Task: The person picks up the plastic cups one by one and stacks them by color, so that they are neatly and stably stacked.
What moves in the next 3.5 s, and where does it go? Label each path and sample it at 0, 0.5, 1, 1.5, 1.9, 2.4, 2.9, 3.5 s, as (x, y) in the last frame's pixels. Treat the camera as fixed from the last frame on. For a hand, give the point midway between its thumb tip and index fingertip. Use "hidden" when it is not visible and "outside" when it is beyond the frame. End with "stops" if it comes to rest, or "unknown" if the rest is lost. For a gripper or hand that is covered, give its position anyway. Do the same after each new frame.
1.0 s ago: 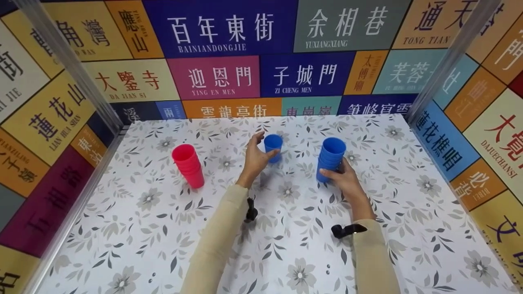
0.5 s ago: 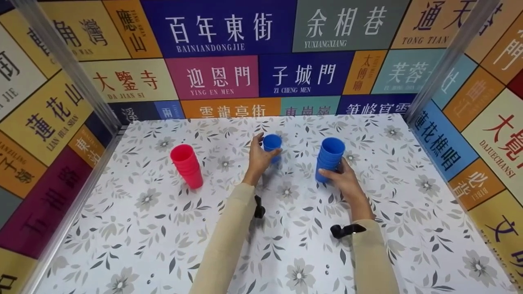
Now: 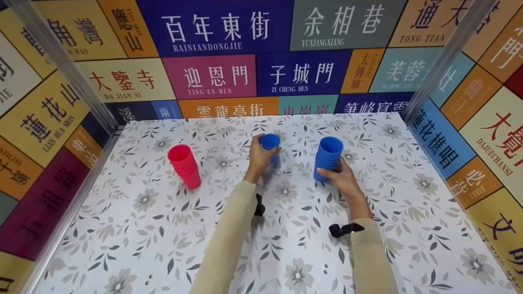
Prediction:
blue plastic cup: (270, 147) (273, 143) (278, 136) (286, 132) (304, 126) (324, 126) (332, 131) (334, 135)
left hand: (276, 137) (279, 133) (285, 126) (295, 120) (311, 113) (331, 113) (340, 118) (342, 122)

